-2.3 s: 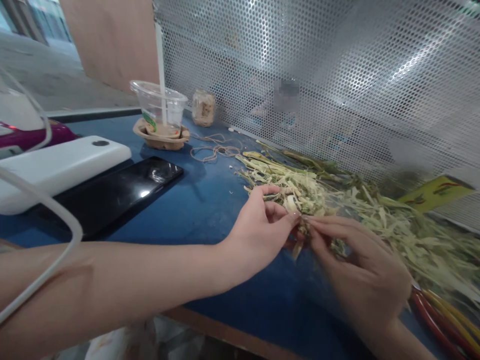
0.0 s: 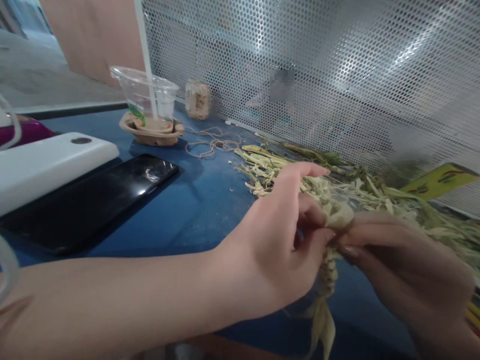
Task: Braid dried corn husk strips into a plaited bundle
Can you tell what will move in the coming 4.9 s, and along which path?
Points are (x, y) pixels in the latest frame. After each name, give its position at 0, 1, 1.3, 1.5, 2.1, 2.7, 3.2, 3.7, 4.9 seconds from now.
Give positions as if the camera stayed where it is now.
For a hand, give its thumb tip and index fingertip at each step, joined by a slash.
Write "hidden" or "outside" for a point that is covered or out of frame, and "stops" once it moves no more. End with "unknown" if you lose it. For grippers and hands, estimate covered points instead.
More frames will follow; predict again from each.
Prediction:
braided corn husk bundle: (329, 268) (341, 265) (322, 264) (326, 273) (336, 263) (337, 257) (326, 252) (315, 251) (303, 231)
left hand: (325, 233)/(326, 174) (329, 221)/(307, 176) (327, 225)/(312, 173) (331, 229)/(323, 176) (337, 225)/(340, 163) (331, 220)/(328, 168) (324, 217)/(322, 168) (313, 220)/(313, 183) (308, 196)/(294, 169)
right hand: (340, 242)/(336, 246) (347, 236)/(348, 241) (332, 243)/(341, 249) (330, 249)/(336, 249) (344, 244)/(353, 243) (347, 231)/(349, 238) (332, 235)/(330, 237) (323, 231)/(320, 230) (322, 216)/(311, 205)

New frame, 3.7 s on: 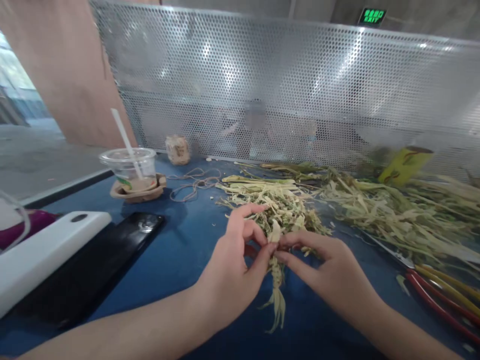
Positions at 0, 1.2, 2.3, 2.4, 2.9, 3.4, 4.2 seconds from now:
braided corn husk bundle: (276, 270) (268, 253) (225, 193) (208, 179) (233, 200) (310, 183) (278, 207)
left hand: (270, 243)/(264, 212) (263, 223)/(250, 202) (222, 173)/(197, 156) (204, 156)/(176, 137) (240, 178)/(218, 157) (320, 176)/(281, 133) (275, 202)/(224, 98)
right hand: (283, 249)/(281, 249) (277, 237)/(272, 228) (311, 200)/(300, 199) (288, 214)/(274, 207) (373, 245)/(355, 238) (306, 195)/(303, 204) (284, 205)/(275, 203)

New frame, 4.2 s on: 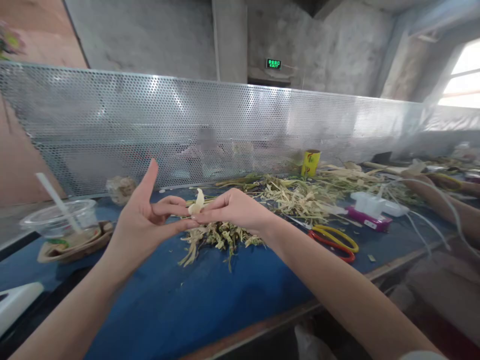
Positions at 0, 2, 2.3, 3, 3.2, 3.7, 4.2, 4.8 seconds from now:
braided corn husk bundle: (197, 222) hidden (147, 218) (86, 229) (87, 228) (88, 227) (86, 230) (95, 233)
red and yellow handled scissors: (329, 240) hidden (287, 237) (159, 226) (147, 231) (142, 230) (141, 229) (150, 227)

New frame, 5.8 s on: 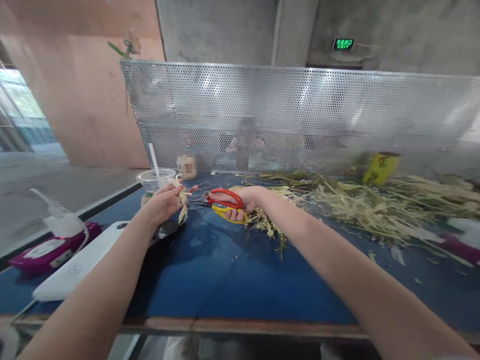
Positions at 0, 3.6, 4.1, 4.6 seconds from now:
braided corn husk bundle: (183, 199) hidden (170, 204) (188, 204)
red and yellow handled scissors: (223, 203) (216, 203) (223, 195) (333, 226)
right hand: (208, 192)/(225, 208) (205, 183)/(214, 204) (212, 175)/(218, 199) (326, 213)/(327, 207)

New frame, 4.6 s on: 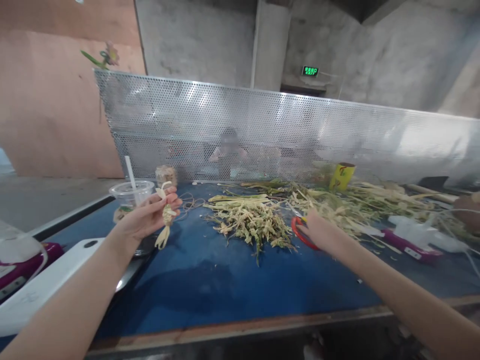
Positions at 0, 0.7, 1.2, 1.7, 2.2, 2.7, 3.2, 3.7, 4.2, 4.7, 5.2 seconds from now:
braided corn husk bundle: (167, 217) (228, 244) (228, 200) (240, 213) (241, 212) (237, 215) (241, 213) (236, 215) (237, 215) (242, 213) (243, 214)
red and yellow handled scissors: (301, 230) (323, 242) stops
left hand: (173, 202)/(174, 190) (232, 229)/(243, 206) (236, 201)/(226, 195) (243, 209)/(231, 198) (244, 207)/(231, 199) (246, 209)/(235, 205) (249, 212)/(239, 209) (242, 217)/(235, 216) (244, 215)/(232, 211) (245, 213)/(216, 192) (251, 216)/(219, 187)
right hand: (296, 218)/(297, 213) (252, 208)/(248, 211) (248, 198)/(249, 199) (246, 207)/(244, 207) (246, 218)/(249, 206) (240, 226)/(242, 204) (240, 223)/(241, 205) (241, 223)/(235, 216) (247, 218)/(243, 218) (250, 214)/(250, 214) (255, 210)/(253, 211)

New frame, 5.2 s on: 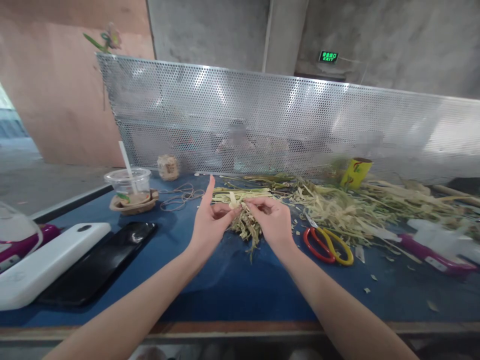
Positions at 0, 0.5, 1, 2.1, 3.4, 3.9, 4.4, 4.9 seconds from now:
braided corn husk bundle: (235, 208) (235, 208) (225, 204) (238, 225) (243, 235) (245, 235) (240, 231) (241, 237)
left hand: (243, 210)/(211, 177) (239, 207)/(213, 180) (229, 202)/(213, 187) (236, 208)/(225, 198) (245, 220)/(237, 204) (247, 220)/(236, 204) (240, 215)/(225, 200) (239, 219)/(230, 201)
right hand: (249, 204)/(247, 205) (249, 204)/(249, 203) (244, 209)/(242, 211) (246, 217)/(235, 209) (250, 222)/(242, 207) (245, 222)/(245, 209) (244, 223)/(244, 206) (242, 227)/(230, 216)

